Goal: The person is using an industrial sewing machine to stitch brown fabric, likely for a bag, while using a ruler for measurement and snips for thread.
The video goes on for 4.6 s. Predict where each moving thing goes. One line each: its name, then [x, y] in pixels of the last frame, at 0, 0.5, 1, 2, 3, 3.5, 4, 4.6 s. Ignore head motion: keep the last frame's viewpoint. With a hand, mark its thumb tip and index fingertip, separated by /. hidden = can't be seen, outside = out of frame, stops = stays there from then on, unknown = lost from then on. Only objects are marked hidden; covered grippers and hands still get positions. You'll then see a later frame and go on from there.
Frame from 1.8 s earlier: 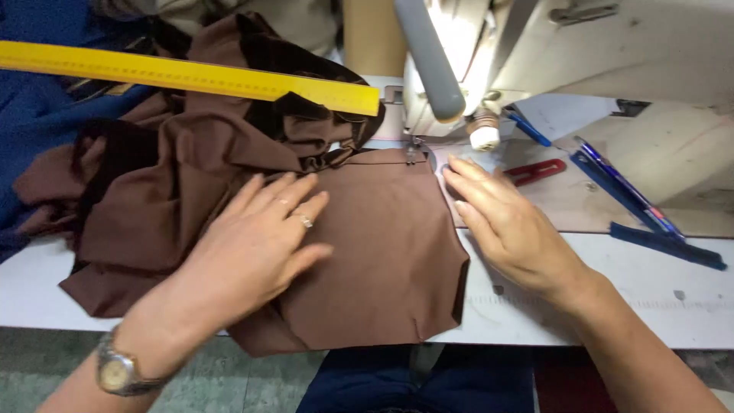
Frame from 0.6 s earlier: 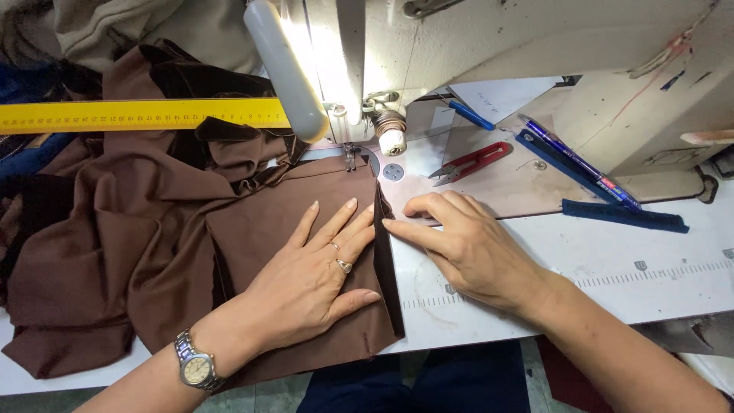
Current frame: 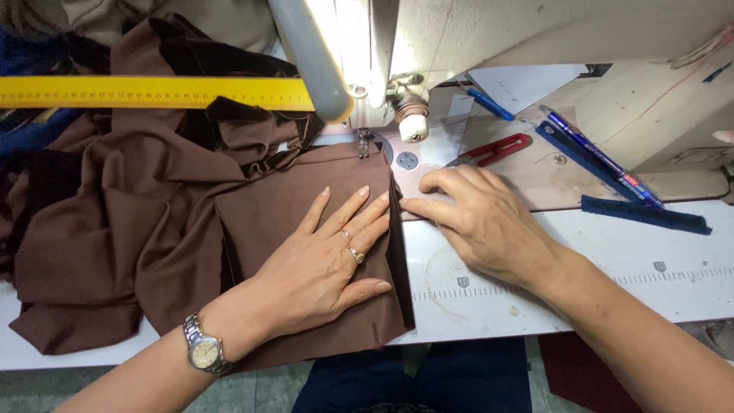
brown fabric garment: [212, 212] [221, 213] [221, 221] [218, 220] [209, 215] [194, 214] [187, 211] [188, 207]
left hand: [388, 286]/[392, 212] [398, 339]/[406, 257] outside/[458, 360] [398, 354]/[385, 302] [392, 280]/[396, 206] [371, 282]/[379, 209] [363, 292]/[372, 219] [363, 272]/[372, 220]
right hand: [430, 216]/[404, 203] [445, 201]/[420, 195] [444, 274]/[424, 284] [453, 251]/[430, 241] [437, 189]/[407, 194] [419, 171]/[388, 170] [409, 191]/[383, 199] [398, 195]/[369, 195]

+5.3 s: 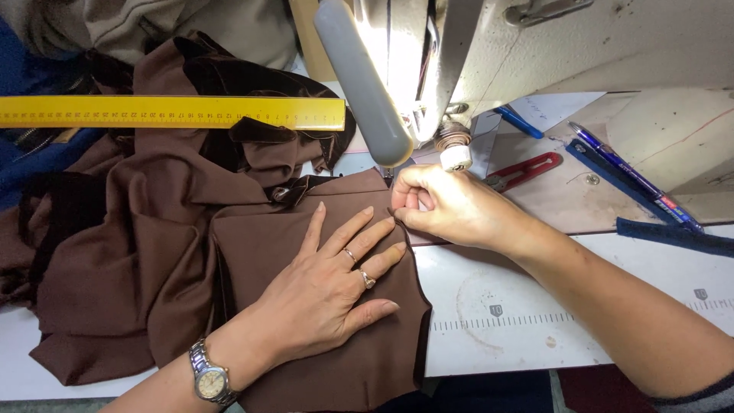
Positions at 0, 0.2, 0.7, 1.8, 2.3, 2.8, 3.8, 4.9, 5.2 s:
brown fabric garment: [212, 241] [213, 240] [213, 240] [210, 238] [214, 231] [213, 226] [212, 216] [215, 225] [219, 219]
left hand: [396, 306]/[403, 249] [395, 306]/[403, 250] [395, 306]/[403, 250] [395, 312]/[403, 245] [391, 305]/[402, 239] [383, 298]/[398, 233] [383, 290]/[399, 229] [380, 279]/[393, 218] [377, 276]/[393, 216]
right hand: [404, 217]/[402, 216] [398, 216]/[401, 214] [396, 215]/[390, 207] [419, 190]/[390, 191] [414, 195]/[378, 184] [463, 152]/[437, 143] [530, 125]/[528, 116] [414, 211]/[394, 194] [409, 201]/[394, 195]

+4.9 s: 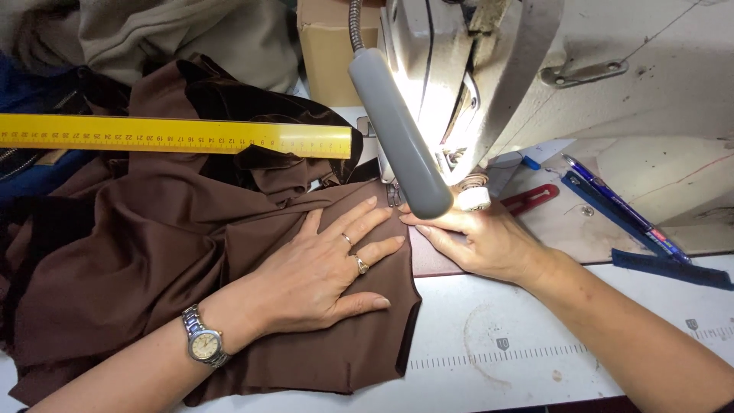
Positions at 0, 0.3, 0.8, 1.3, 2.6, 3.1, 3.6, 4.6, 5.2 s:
brown fabric garment: [218, 247] [224, 240] [225, 239] [227, 239] [294, 201] [326, 190] [274, 216] [197, 256] [189, 260]
left hand: [388, 301]/[398, 239] [384, 298]/[399, 237] [386, 293]/[399, 233] [388, 293]/[400, 231] [364, 277]/[386, 228] [351, 253]/[388, 220] [368, 283]/[394, 233] [385, 297]/[403, 241] [384, 296]/[403, 245]
right hand: [421, 232]/[401, 216] [418, 223]/[402, 217] [424, 223]/[416, 223] [425, 222]/[413, 217] outside outside [688, 230]/[671, 240] [505, 215]/[502, 207] [514, 251]/[503, 211]

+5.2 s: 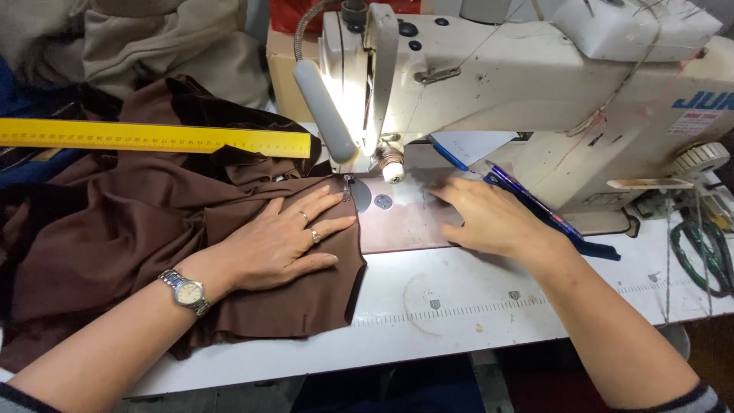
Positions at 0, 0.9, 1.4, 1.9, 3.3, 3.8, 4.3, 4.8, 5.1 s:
brown fabric garment: [172, 224] [156, 230] [162, 223] [187, 205] [205, 181] [176, 222] [173, 211] [179, 209] [182, 210]
white fabric label: hidden [350, 215] [336, 215] stops
left hand: [335, 259]/[353, 222] [333, 260]/[349, 229] [328, 253]/[340, 230] [327, 255]/[335, 239] [326, 250]/[333, 239] [330, 252]/[338, 234] [324, 242]/[339, 233] stops
right hand: [441, 226]/[435, 198] [380, 234]/[364, 226] [384, 270]/[379, 218] outside outside [457, 229]/[442, 225] [383, 233]/[359, 230] [383, 225]/[361, 224] [380, 226]/[358, 224]

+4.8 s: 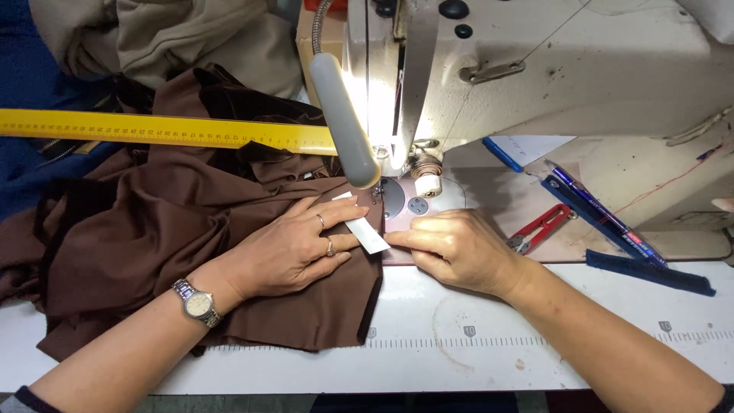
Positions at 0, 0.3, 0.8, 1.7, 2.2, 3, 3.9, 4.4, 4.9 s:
brown fabric garment: [193, 220] [196, 220] [191, 222] [188, 228] [193, 229] [200, 224] [208, 207] stops
left hand: [345, 255]/[365, 242] [345, 254]/[366, 242] [342, 255]/[364, 244] [361, 272]/[351, 237] [368, 240]/[363, 237] [360, 240]/[370, 235] [359, 232]/[366, 231] [357, 226]/[367, 225] [361, 221]/[363, 220]
right hand: [413, 242]/[387, 239] [409, 242]/[385, 238] [412, 232]/[386, 226] [414, 239]/[388, 244] [415, 237]/[386, 242] [411, 235]/[384, 239] [408, 234]/[382, 236] [405, 229]/[379, 234] [406, 226]/[383, 227]

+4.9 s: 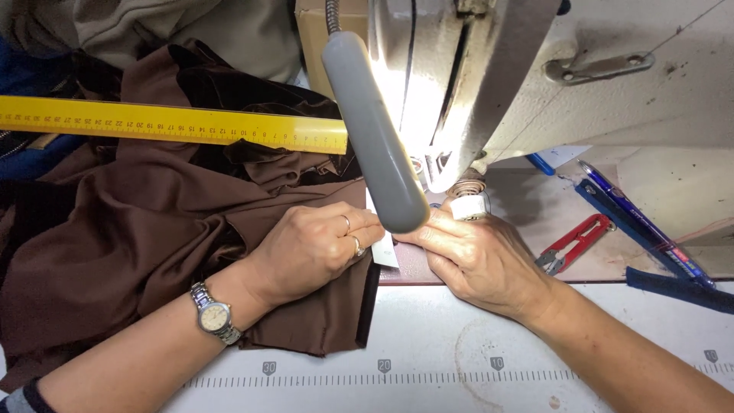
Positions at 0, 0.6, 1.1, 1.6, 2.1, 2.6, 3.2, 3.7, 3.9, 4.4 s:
brown fabric garment: [183, 220] [185, 220] [185, 216] [182, 214] [179, 216] [173, 206] [147, 214] [143, 224] [141, 226] [166, 210]
white fabric label: [382, 235] [381, 235] [379, 228] [379, 226] [378, 213] [377, 200] [375, 208] stops
left hand: [375, 238]/[376, 234] [372, 244]/[377, 242] [372, 232]/[375, 231] [372, 240]/[365, 241] [375, 232]/[366, 232] [374, 218]/[361, 219] [366, 230]/[364, 223] [363, 221]/[379, 210] [363, 223]/[378, 211] [360, 228]/[374, 212]
right hand: [427, 243]/[400, 242] [427, 245]/[396, 239] [429, 241]/[400, 233] [428, 239]/[400, 232] [429, 232]/[401, 219] [424, 237]/[399, 226] [469, 270]/[450, 255] outside/[731, 231] outside outside

